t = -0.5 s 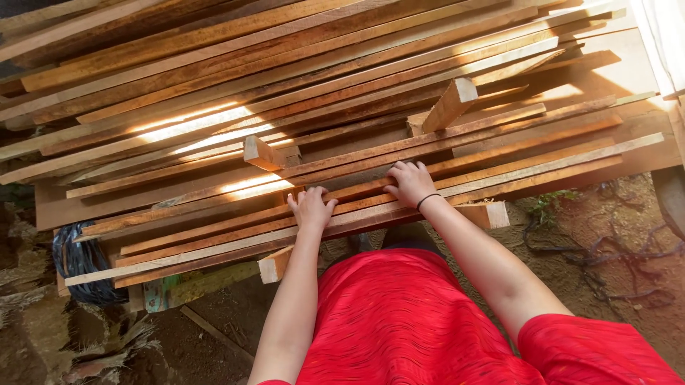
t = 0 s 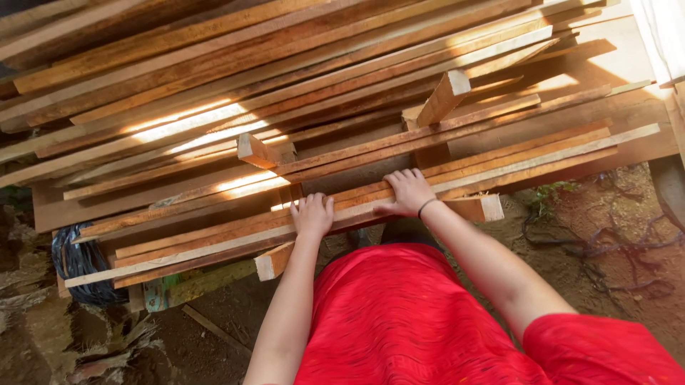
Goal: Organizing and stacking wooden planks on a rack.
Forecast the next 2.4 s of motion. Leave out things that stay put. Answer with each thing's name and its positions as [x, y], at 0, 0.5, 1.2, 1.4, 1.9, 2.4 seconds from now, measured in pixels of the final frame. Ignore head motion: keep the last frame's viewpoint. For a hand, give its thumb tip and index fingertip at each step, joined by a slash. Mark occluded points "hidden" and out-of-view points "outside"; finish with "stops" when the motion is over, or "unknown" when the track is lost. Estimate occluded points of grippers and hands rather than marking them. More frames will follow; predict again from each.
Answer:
long brown wooden plank: [351, 163] [351, 163] [351, 174] [358, 177] [376, 217] [376, 217]
left hand: [330, 199]/[323, 198] [326, 197]/[319, 183] [321, 192]/[314, 179] [323, 193]/[317, 182] [341, 235]/[335, 221] [342, 236]/[337, 223]
right hand: [376, 208]/[386, 180] [379, 188]/[382, 167] [383, 174]/[385, 160] [385, 173]/[387, 163] [416, 212]/[415, 196] [409, 215]/[406, 202]

